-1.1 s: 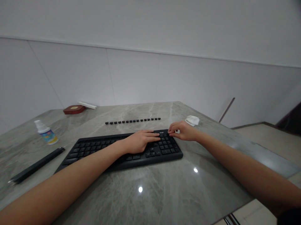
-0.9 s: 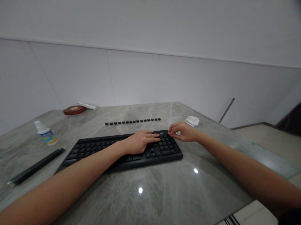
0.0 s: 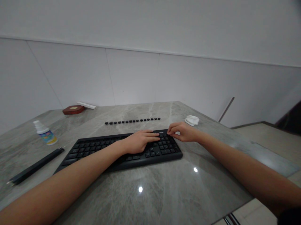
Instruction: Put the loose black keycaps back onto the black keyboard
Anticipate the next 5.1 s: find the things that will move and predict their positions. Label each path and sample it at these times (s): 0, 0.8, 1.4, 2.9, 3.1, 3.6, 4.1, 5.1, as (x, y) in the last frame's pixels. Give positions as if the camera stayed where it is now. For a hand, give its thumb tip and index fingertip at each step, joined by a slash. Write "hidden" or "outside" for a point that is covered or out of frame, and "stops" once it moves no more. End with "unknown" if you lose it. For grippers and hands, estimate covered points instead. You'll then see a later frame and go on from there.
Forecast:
right hand: (171, 136)/(169, 138) (172, 133)/(174, 133) (171, 136)/(171, 137) (168, 134)/(172, 135) (168, 135)/(170, 135) (169, 135)/(171, 135) (169, 137)/(164, 133) (165, 133)/(167, 133)

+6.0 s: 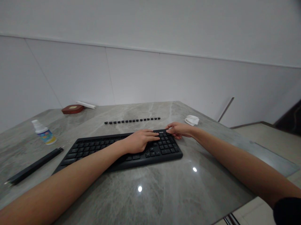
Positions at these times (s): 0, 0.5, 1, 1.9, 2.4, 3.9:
black keyboard: (120, 153) (120, 153) (120, 153) (120, 153) (120, 153) (128, 150)
left hand: (147, 141)/(160, 140) (146, 141)/(160, 140) (146, 141)/(160, 140) (147, 141)/(160, 140) (147, 141)/(161, 140) (101, 158)/(105, 140)
right hand: (165, 133)/(166, 133) (166, 134)/(166, 131) (167, 133)/(171, 135) (167, 134)/(172, 134) (166, 135)/(172, 132) (151, 151)/(145, 133)

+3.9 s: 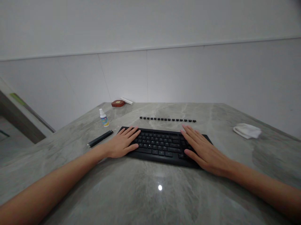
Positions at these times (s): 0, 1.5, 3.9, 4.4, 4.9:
black keyboard: (161, 145) (162, 146) (177, 147) stops
left hand: (138, 145)/(141, 131) (129, 131)/(125, 128) unknown
right hand: (185, 153)/(179, 133) (192, 139)/(199, 129) (162, 135)/(161, 131) stops

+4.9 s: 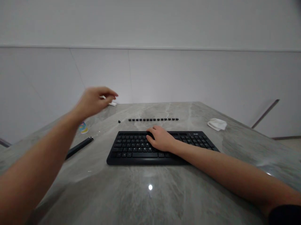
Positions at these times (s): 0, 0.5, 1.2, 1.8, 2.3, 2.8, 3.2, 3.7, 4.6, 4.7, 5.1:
black keycap: (119, 121) (119, 125) (121, 133) stops
left hand: (115, 105)/(116, 103) (120, 125)/(121, 126) (121, 134)/(122, 134) (120, 131)/(121, 131) (122, 133)/(122, 132) (122, 134)/(123, 133) (121, 134)/(122, 134) (121, 135)/(121, 137) (120, 134)/(119, 136) stops

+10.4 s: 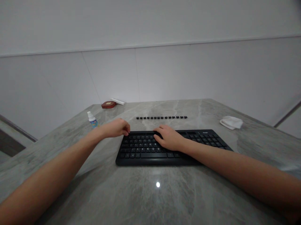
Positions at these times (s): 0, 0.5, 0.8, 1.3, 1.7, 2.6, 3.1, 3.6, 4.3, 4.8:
long black keycap puller tool: (94, 139) (94, 139) (91, 144) (97, 139) (104, 133) (105, 129) (105, 131) (106, 129) stops
left hand: (127, 135)/(129, 135) (125, 131)/(124, 133) (103, 142)/(95, 138) (120, 135)/(121, 136) (121, 135)/(117, 137) (119, 135)/(118, 137) (119, 136)/(119, 137) stops

